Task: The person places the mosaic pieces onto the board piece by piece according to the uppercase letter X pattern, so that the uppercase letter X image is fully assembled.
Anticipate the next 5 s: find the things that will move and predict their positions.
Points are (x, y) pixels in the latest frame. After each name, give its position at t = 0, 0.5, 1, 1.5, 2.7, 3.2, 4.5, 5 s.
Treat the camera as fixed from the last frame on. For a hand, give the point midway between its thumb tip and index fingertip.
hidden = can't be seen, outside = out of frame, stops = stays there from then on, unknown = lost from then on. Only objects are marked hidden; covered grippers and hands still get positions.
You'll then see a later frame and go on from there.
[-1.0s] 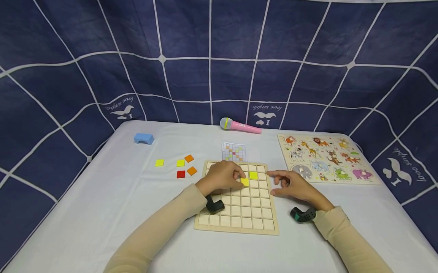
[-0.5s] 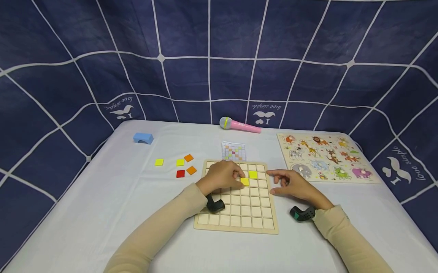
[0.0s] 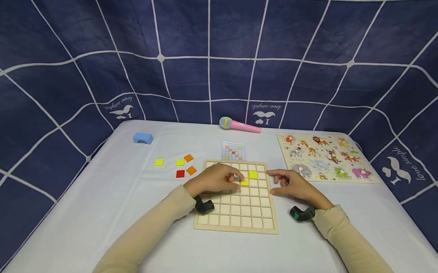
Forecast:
red square mosaic tile: (180, 174) (180, 174) (180, 174) (180, 174) (180, 172) (191, 171) (225, 174) (235, 176)
left hand: (239, 186) (216, 180) (185, 172) (173, 177) (174, 176) (184, 175) (220, 178) (231, 179)

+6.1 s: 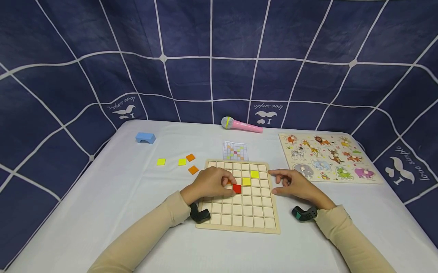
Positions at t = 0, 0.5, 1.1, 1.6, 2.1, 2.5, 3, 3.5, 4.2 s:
left hand: (232, 193) (233, 193) (233, 188) (220, 181) (196, 174) (176, 167) (157, 162) stops

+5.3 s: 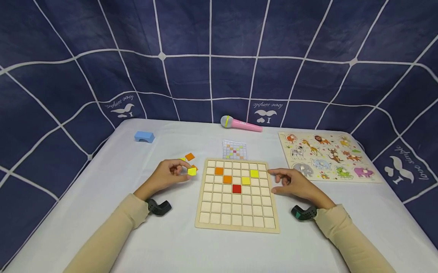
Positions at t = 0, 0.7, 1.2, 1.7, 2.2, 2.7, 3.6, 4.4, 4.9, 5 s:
yellow square mosaic tile: (192, 171) (207, 180) (217, 186) (223, 189) (225, 195) stops
left hand: (186, 175) (203, 184) (213, 190) (219, 195) (222, 200) (223, 201) (222, 199) (189, 171) stops

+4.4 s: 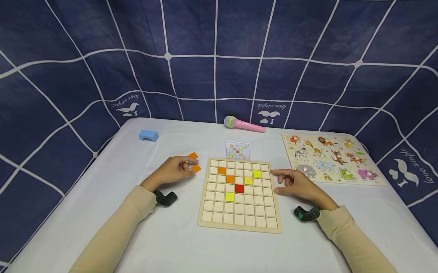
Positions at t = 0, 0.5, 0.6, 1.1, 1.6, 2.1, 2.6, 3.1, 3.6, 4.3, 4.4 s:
orange square mosaic tile: (196, 168) (196, 168) (196, 168) (196, 170) (203, 167) (217, 172) (236, 181) (250, 186) (250, 194) (249, 198) (249, 198)
left hand: (192, 170) (190, 170) (190, 170) (190, 172) (197, 170) (212, 175) (231, 185) (245, 190) (247, 197) (246, 203) (246, 203)

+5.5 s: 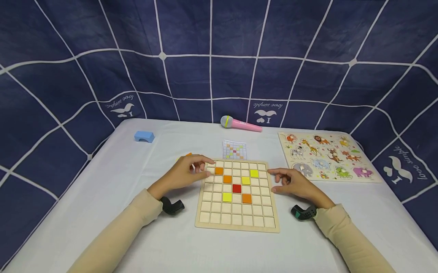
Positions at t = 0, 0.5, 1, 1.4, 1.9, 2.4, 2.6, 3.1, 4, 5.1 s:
yellow square mosaic tile: (181, 161) (181, 161) (181, 161) (181, 161) (182, 163) (193, 165) (197, 171) (205, 184) (214, 201) (216, 206)
left hand: (209, 171) (185, 159) (174, 161) (175, 163) (176, 165) (187, 169) (191, 174) (200, 188) (209, 205) (211, 212)

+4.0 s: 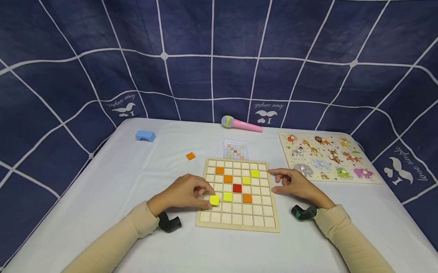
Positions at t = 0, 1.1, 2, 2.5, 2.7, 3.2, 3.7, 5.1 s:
orange square mosaic tile: (190, 156) (190, 156) (190, 156) (190, 156) (190, 156) (192, 157) (192, 157) (225, 165)
left hand: (210, 205) (212, 211) (190, 163) (183, 153) (184, 154) (186, 158) (185, 159) (221, 167)

